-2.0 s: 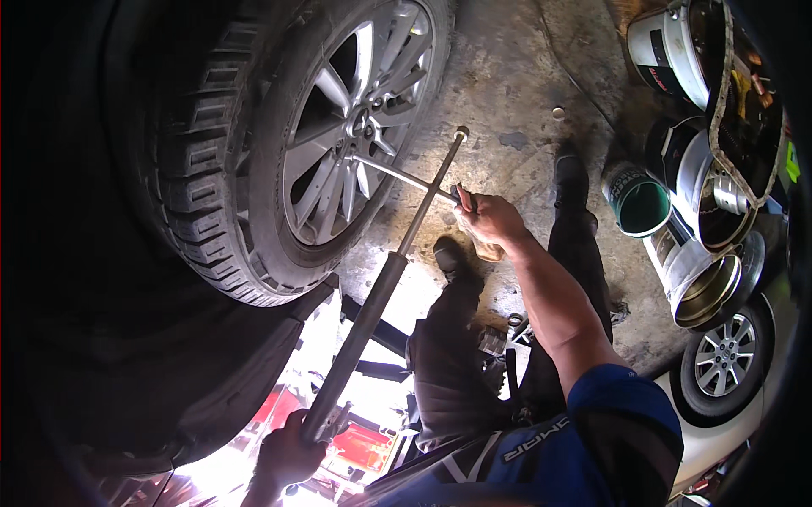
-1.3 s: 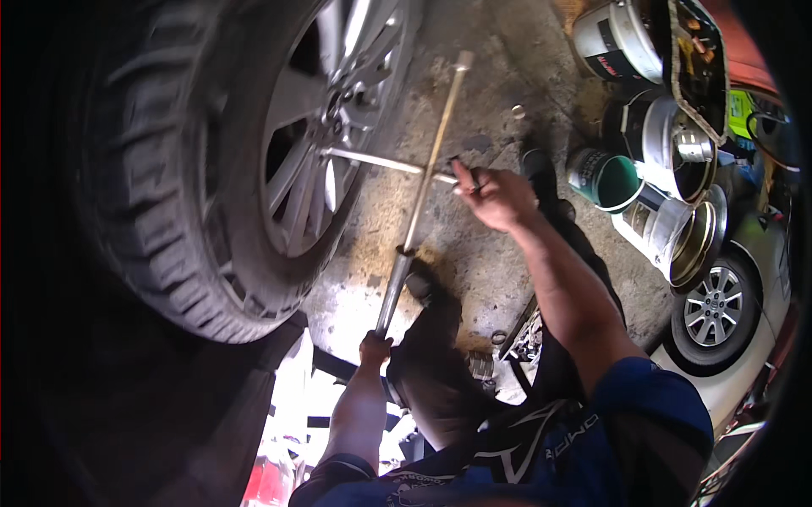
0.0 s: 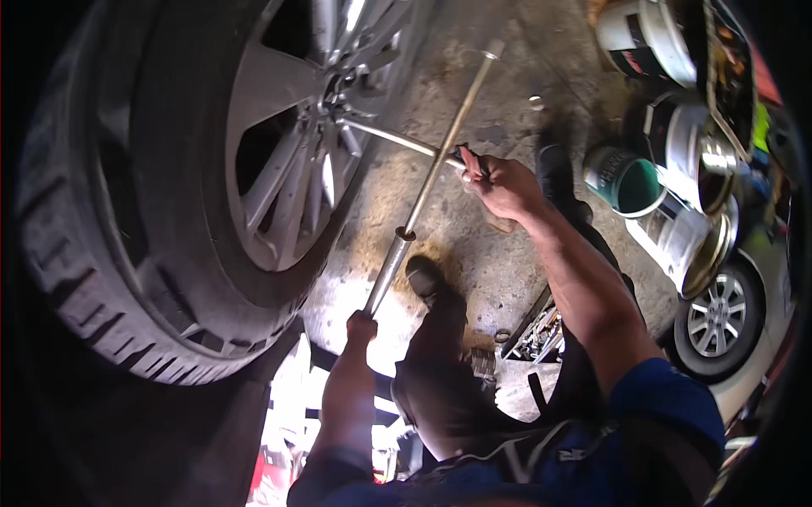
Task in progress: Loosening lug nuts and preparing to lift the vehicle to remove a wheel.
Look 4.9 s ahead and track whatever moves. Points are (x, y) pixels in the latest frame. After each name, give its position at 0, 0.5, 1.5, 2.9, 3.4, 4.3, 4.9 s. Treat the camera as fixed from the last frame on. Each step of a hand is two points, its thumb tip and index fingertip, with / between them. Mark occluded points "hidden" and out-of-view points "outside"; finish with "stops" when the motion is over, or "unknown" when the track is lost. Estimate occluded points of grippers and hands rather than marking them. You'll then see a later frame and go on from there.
chrome cross lug wrench: (441, 155) (475, 141) (421, 143) (431, 151) (432, 133) (451, 161) (430, 163)
metal extension pipe: (387, 273) (398, 285) (348, 342) (356, 328) (370, 297) (399, 289) (359, 347)
dirty black and beige rag: (476, 165) (517, 152) (480, 140) (477, 149) (480, 128) (478, 163) (447, 163)
left hand: (380, 322)/(369, 317) (383, 337)/(371, 337) (348, 412)/(332, 408) (355, 393)/(339, 392) (373, 350)/(361, 347) (394, 337)/(383, 333) (359, 412)/(342, 407)
right hand: (469, 176)/(477, 175) (508, 170)/(516, 165) (490, 149)/(497, 150) (486, 162)/(488, 153) (494, 147)/(493, 137) (482, 175)/(482, 165) (453, 178)/(453, 174)

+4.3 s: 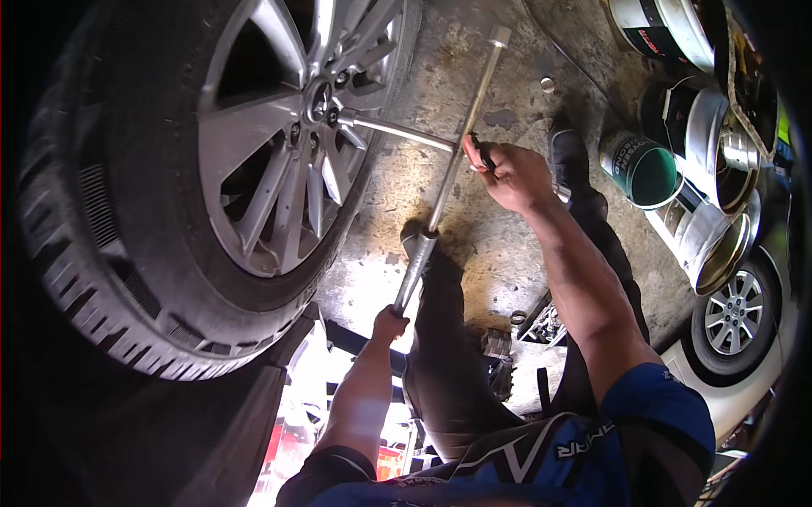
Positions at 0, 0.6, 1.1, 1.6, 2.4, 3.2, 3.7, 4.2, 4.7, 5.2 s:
chrome cross lug wrench: (458, 148) (434, 154) (420, 156) (430, 161) (435, 153) (467, 119) (462, 106) (465, 95) (441, 135) (462, 99)
metal extension pipe: (414, 273) (371, 330) (324, 349) (372, 322) (379, 313) (402, 277) (366, 339) (354, 330) (377, 316) (366, 348)
dirty black and beige rag: (480, 155) (450, 155) (436, 160) (445, 160) (450, 153) (487, 120) (463, 122) (445, 125) (465, 123) (469, 103)
left hand: (408, 319)/(398, 315) (369, 392)/(355, 387) (330, 458)/(313, 457) (359, 399)/(346, 395) (357, 380)/(350, 375) (386, 345)/(370, 336) (336, 504)/(294, 444) outside/(252, 504) (373, 408)/(357, 401) (354, 494)/(328, 481)
right hand: (484, 167)/(484, 157) (455, 170)/(456, 165) (450, 180)/(443, 176) (449, 171)/(449, 168) (449, 164)/(453, 161) (482, 134)/(487, 133) (457, 135)/(462, 138) (440, 129)/(441, 137) (476, 133)/(473, 135) (473, 119)/(472, 121)

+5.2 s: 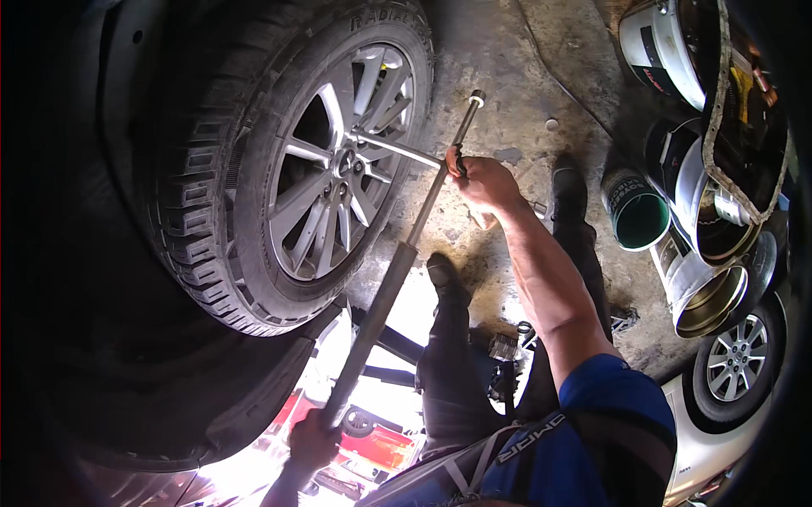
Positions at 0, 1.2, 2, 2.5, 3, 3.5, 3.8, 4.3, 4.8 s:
chrome cross lug wrench: (445, 165) (461, 176) (428, 189) (421, 188) (422, 184) (466, 159) (474, 173) (438, 167) (474, 165)
metal extension pipe: (369, 332) (415, 306) (364, 347) (356, 336) (372, 308) (435, 229) (427, 272) (377, 324) (425, 297)
dirty black and beige rag: (457, 162) (462, 183) (438, 186) (430, 186) (433, 188) (444, 191) (470, 186) (470, 199) (479, 163)
left hand: (339, 430)/(325, 420) (397, 357)/(388, 354) (341, 421)/(329, 403) (338, 402)/(327, 396) (360, 359)/(348, 355) (428, 258)/(420, 257) (413, 311)/(403, 307) (338, 418)/(339, 390) (402, 352)/(392, 333)
right hand: (458, 176)/(460, 176) (462, 194)/(463, 193) (438, 196)/(435, 183) (433, 200)/(432, 193) (439, 200)/(437, 196) (437, 204)/(441, 198) (456, 202)/(466, 197) (444, 162)/(460, 177) (458, 177)/(478, 179)

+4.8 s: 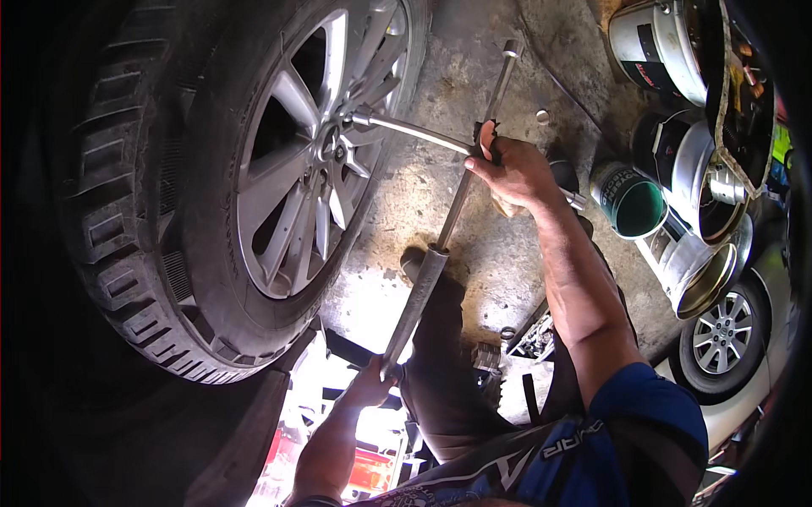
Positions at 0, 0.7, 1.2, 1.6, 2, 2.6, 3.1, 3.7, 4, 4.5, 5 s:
chrome cross lug wrench: (475, 152) (446, 157) (434, 181) (437, 185) (427, 208) (447, 207) (419, 207) (485, 203) (501, 217) (491, 202) (483, 216)
metal extension pipe: (412, 311) (382, 309) (378, 355) (377, 340) (374, 382) (383, 377) (344, 398) (441, 334) (466, 320) (450, 300) (394, 443)
dirty black and beige rag: (490, 146) (460, 150) (459, 215) (451, 179) (452, 241) (460, 199) (440, 202) (506, 209) (510, 216) (501, 258) (441, 454)
left hand: (393, 376)/(377, 355) (364, 382)/(349, 359) (357, 460)/(350, 423) (364, 415)/(351, 386) (357, 481)/(347, 447) (372, 458)/(360, 435) (342, 485)/(329, 458) (430, 396)/(416, 384) (454, 374)/(443, 367) (457, 332)/(437, 319) (444, 467)/(448, 455)
right hand: (468, 161)/(486, 166) (444, 162)/(462, 167) (432, 181)/(454, 197) (434, 191)/(453, 191) (422, 210)/(443, 216) (438, 222)/(455, 219) (414, 217)/(433, 215) (507, 222)/(513, 219) (524, 224)/(520, 218) (507, 257)/(511, 257) (454, 466)/(442, 434)

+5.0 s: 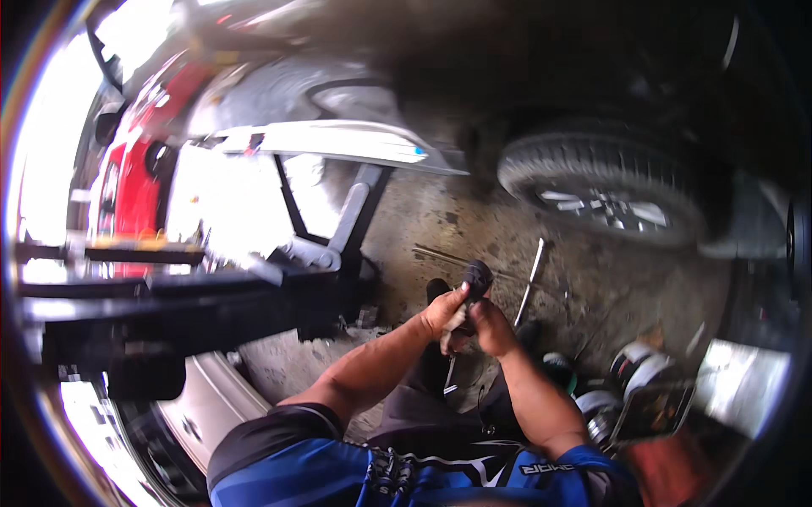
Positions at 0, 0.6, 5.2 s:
dirty black and beige rag: (467, 302) (365, 353) (567, 351)
left hand: (466, 308)/(476, 307) (381, 418)/(424, 366) (61, 340)/(41, 339)
right hand: (463, 317)/(466, 296) (382, 355)/(377, 323) (555, 338)/(562, 341)

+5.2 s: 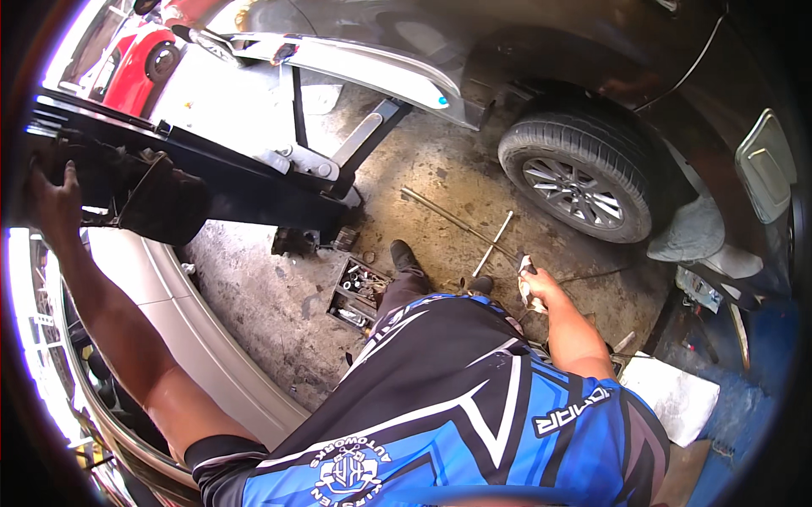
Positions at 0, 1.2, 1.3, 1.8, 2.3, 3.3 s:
dirty black and beige rag: (528, 285) (524, 287) (524, 287) (523, 288) (525, 294) (503, 313)
right hand: (521, 271)/(524, 278) (516, 271)/(520, 278) (516, 271)/(522, 278) (518, 273)/(526, 276) (515, 287)/(521, 288) (514, 334)/(514, 332)

